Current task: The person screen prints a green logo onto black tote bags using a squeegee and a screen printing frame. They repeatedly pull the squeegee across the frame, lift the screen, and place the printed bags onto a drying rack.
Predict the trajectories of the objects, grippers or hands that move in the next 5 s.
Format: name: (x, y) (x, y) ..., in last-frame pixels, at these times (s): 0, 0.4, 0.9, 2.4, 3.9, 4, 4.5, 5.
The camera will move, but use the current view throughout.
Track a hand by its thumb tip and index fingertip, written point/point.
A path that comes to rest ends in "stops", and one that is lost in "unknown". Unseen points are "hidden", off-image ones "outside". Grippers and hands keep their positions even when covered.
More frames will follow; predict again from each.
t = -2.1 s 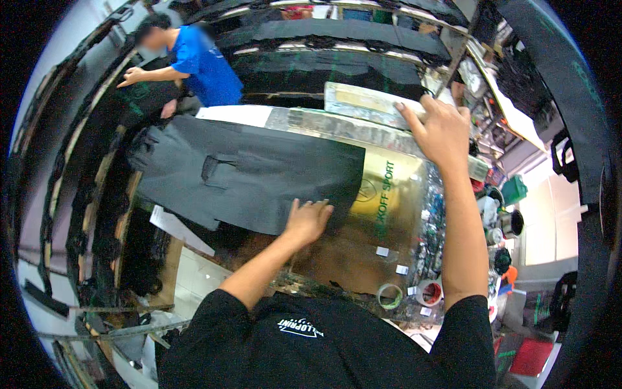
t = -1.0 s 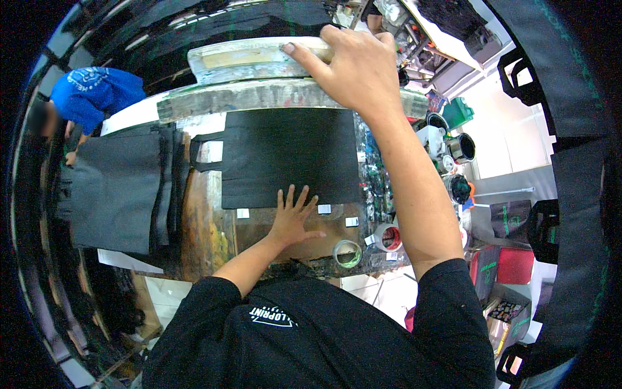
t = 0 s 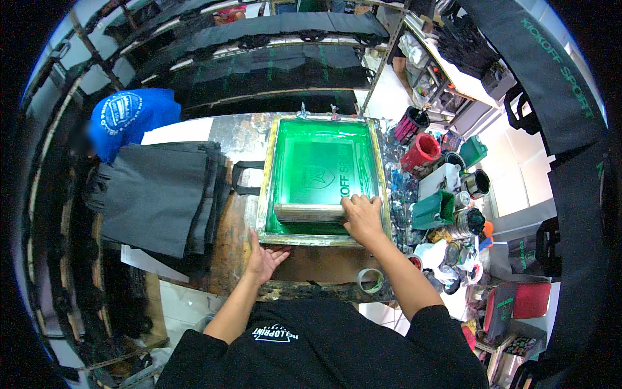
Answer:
black tote bag: (245, 177) (245, 177) (245, 177) (245, 177) (245, 177) (245, 177) (245, 177) (324, 188)
wooden squeegee: (317, 212) (315, 228) (308, 181) (318, 150) (319, 237) (317, 234) (313, 108) (318, 92)
screen printing frame: (323, 180) (324, 182) (321, 184) (322, 186) (326, 184) (325, 184) (330, 137) (337, 123)
left hand: (247, 228)/(270, 233) (252, 232)/(276, 238) (249, 233)/(275, 240) (307, 154)/(291, 150) (275, 258)/(260, 234) (275, 258)/(256, 233) (245, 146)/(226, 130) (275, 225)/(253, 216)
right hand: (348, 222)/(345, 203) (345, 238)/(343, 219) (337, 189)/(332, 175) (340, 158)/(335, 145) (329, 250)/(340, 234) (328, 246)/(342, 230) (329, 112)/(358, 108) (332, 88)/(363, 91)

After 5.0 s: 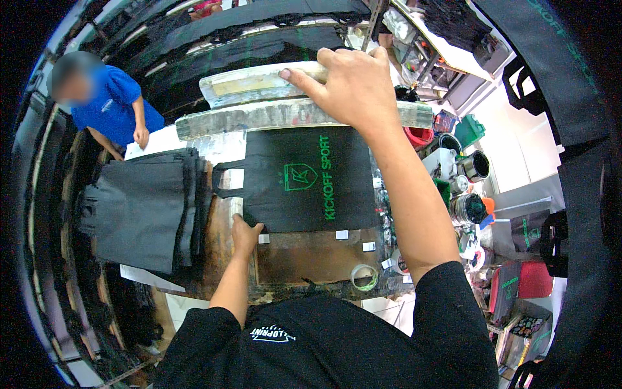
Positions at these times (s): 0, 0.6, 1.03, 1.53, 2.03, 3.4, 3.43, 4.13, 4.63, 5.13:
black tote bag: (308, 180) (238, 187) (127, 208) (94, 128) (94, 128) hidden hidden hidden hidden hidden
black tote bag: (141, 214) (141, 214) (141, 214) (141, 214) (119, 214) (254, 184) (257, 184) (290, 172) (302, 176) (306, 177)
wooden squeegee: (272, 84) (268, 83) (240, 86) (266, 83) (261, 95) (274, 86) (274, 84) (267, 85) (270, 91) (272, 89)
screen printing frame: (301, 115) (299, 113) (263, 118) (287, 106) (298, 115) (278, 112) (277, 111) (282, 116) (297, 121) (300, 119)
left hand: (261, 224)/(238, 217) (155, 172)/(149, 169) (82, 255)/(75, 261) (168, 259)/(149, 243) (147, 249)/(144, 244) (311, 249)/(295, 216) (312, 249)/(296, 215) (331, 249)/(319, 214) (338, 256)/(327, 220) (346, 261)/(332, 223)
right hand: (286, 77)/(328, 74) (285, 75)/(323, 73) (269, 76)/(310, 74) (295, 75)/(335, 76) (293, 86)/(327, 84) (307, 77)/(337, 71) (308, 76)/(336, 69) (300, 80)/(333, 68) (286, 82)/(327, 74) (288, 83)/(329, 77)

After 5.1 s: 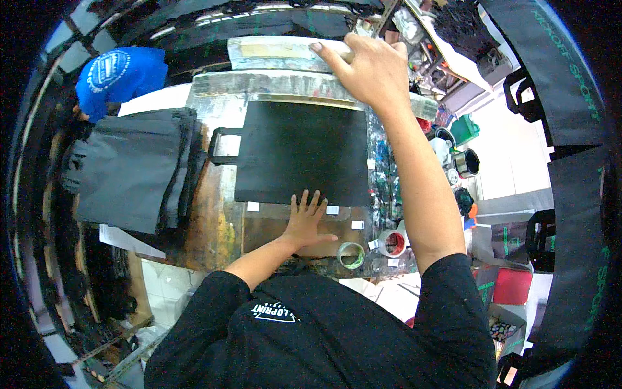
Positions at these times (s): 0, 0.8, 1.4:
black tote bag: (303, 153) (223, 146) (223, 146)
wooden squeegee: (296, 54) (296, 168) (297, 178)
screen printing frame: (316, 88) (302, 147) (303, 150)
left hand: (335, 239)/(324, 200) (223, 202)/(250, 204) (228, 205)/(250, 213)
right hand: (315, 51)/(350, 55) (324, 184)/(328, 160) (328, 189)/(326, 168)

